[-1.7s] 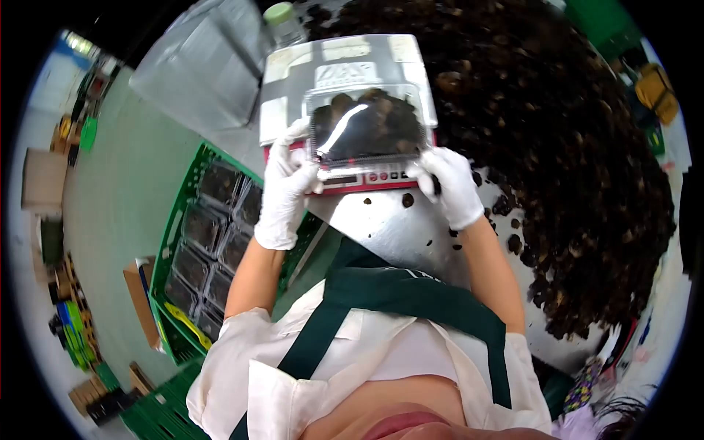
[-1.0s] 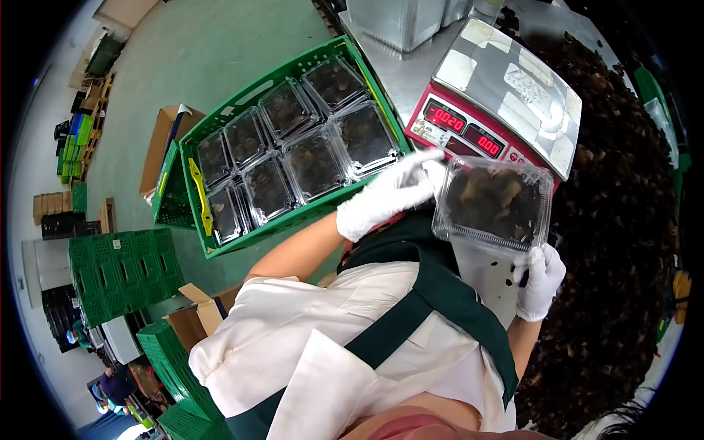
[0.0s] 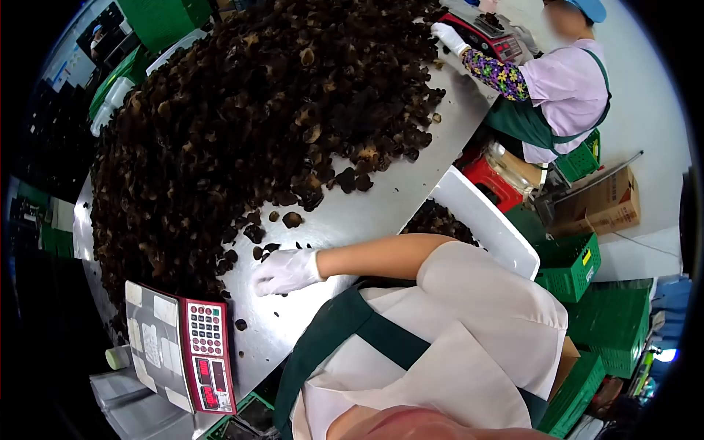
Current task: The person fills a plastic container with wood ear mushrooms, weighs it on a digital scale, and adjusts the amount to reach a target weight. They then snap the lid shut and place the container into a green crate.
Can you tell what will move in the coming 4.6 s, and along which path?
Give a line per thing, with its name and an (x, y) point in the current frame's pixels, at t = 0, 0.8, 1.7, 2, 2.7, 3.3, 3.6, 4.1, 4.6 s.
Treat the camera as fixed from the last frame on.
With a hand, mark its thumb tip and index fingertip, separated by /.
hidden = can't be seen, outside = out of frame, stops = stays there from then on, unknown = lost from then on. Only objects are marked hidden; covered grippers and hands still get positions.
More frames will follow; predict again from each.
handful of wood ear mushrooms: hidden hidden hidden hidden (216, 222) (193, 311) (140, 375) (158, 352) (158, 352)
handful of wood ear mushrooms: hidden hidden hidden hidden (272, 182) (212, 248) (135, 339) (157, 341) (157, 341)
left hand: (186, 408)/(174, 399) (127, 420)/(122, 422) (201, 338)/(177, 330) (255, 268)/(241, 247) (214, 209)/(210, 208) (163, 303)/(169, 293) (121, 372)/(120, 368) (151, 362)/(135, 349) (152, 353)/(133, 342)
right hand: (259, 293)/(265, 293) (298, 267)/(299, 269) (299, 207)/(289, 197) (262, 172)/(243, 145) (253, 176)/(249, 170) (181, 234)/(181, 246) (110, 340)/(111, 340) (146, 319)/(136, 308) (174, 275)/(158, 263)

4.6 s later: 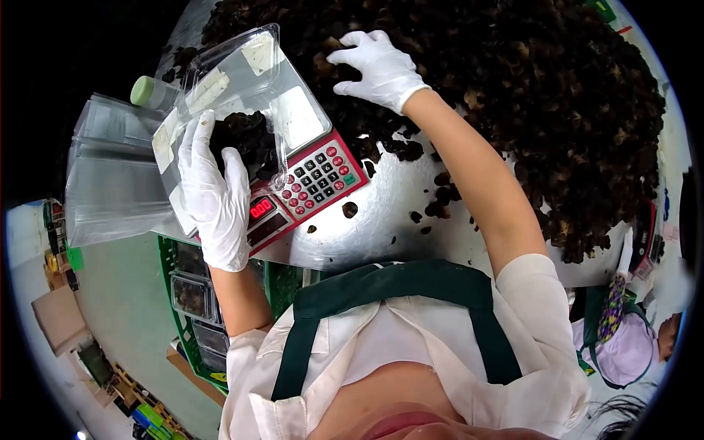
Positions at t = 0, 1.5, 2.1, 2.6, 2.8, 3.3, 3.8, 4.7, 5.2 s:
brown wood ear mushroom piece: hidden (483, 184) (477, 191) (539, 301) hidden hidden hidden hidden hidden
handful of wood ear mushrooms: hidden hidden hidden (478, 227) (478, 230) (472, 200) (492, 181) (409, 192) (404, 227)
handful of wood ear mushrooms: hidden hidden hidden hidden hidden hidden hidden (462, 157) (436, 152)
left hand: (223, 150)/(211, 114) (467, 176)/(468, 163) (453, 180)/(460, 169) (441, 217)/(456, 198) (475, 247)/(496, 229) (474, 199)/(492, 193) (500, 179)/(502, 171) (405, 159)/(405, 156) (407, 200)/(406, 198)
right hand: (340, 91)/(333, 58) (484, 201)/(488, 164) (501, 199)/(496, 177) (546, 288)/(543, 290) (550, 259)/(567, 240) (507, 222)/(517, 208) (517, 188)/(523, 183) (465, 166)/(471, 145) (432, 159)/(436, 139)

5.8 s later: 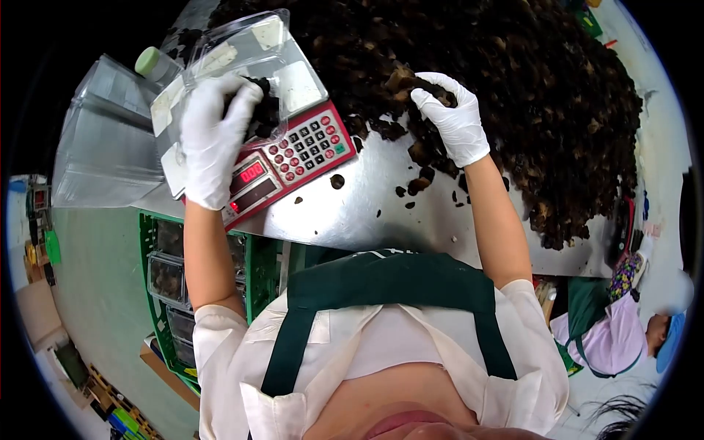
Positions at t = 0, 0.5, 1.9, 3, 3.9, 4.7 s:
clear plastic clamshell container: (240, 104) (240, 104) (240, 104) (240, 104) (246, 101) (223, 98)
handful of wood ear mushrooms: (257, 108) (240, 107) hidden hidden hidden hidden
handful of wood ear mushrooms: (420, 90) (300, 47) (248, 92) stops
small wood ear mushroom piece: hidden hidden hidden hidden (385, 104) (218, 126)
left hand: (257, 94)/(246, 79) (249, 48)/(260, 31) (148, 112)/(146, 83) (192, 69)/(182, 53) (167, 79)/(170, 65) (167, 108)/(165, 84)
right hand: (409, 95)/(410, 82) (272, 58)/(266, 33) (406, 90)/(414, 90) (397, 81)/(401, 70) (385, 113)/(384, 100) (241, 143)/(221, 133)

